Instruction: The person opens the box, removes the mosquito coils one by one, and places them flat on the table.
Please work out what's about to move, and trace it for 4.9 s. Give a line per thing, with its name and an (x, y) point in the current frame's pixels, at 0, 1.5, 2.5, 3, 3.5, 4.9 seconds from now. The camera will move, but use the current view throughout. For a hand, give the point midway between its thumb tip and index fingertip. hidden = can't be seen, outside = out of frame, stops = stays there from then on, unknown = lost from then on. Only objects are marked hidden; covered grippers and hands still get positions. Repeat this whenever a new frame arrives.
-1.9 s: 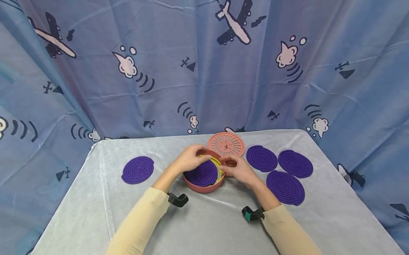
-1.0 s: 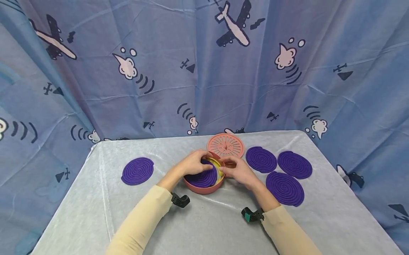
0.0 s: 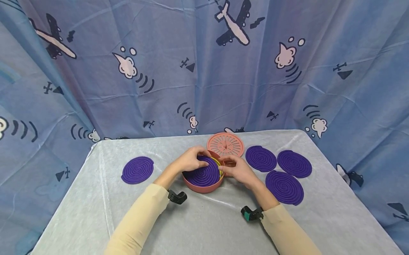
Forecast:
purple spiral mosquito coil: (203, 171) (204, 166) (186, 157) (173, 153) (169, 155) (172, 158)
left hand: (216, 161) (211, 153) (191, 143) (177, 141) (173, 144) (176, 149)

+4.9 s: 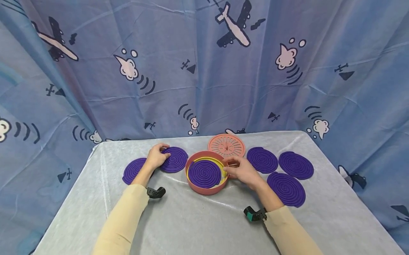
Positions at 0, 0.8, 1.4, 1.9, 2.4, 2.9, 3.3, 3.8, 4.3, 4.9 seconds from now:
left hand: (176, 150) (181, 147) (195, 149) (206, 151) (218, 155) (221, 157) (222, 163) stops

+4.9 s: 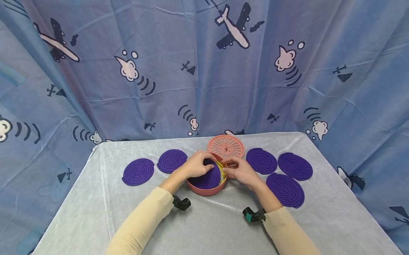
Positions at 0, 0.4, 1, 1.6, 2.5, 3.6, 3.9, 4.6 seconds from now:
purple spiral mosquito coil: (204, 174) (205, 174) (205, 173) (203, 169) (188, 164) (163, 175) (163, 181) (162, 187)
left hand: (222, 164) (220, 163) (218, 164) (214, 157) (198, 152) (172, 162) (172, 168) (171, 176)

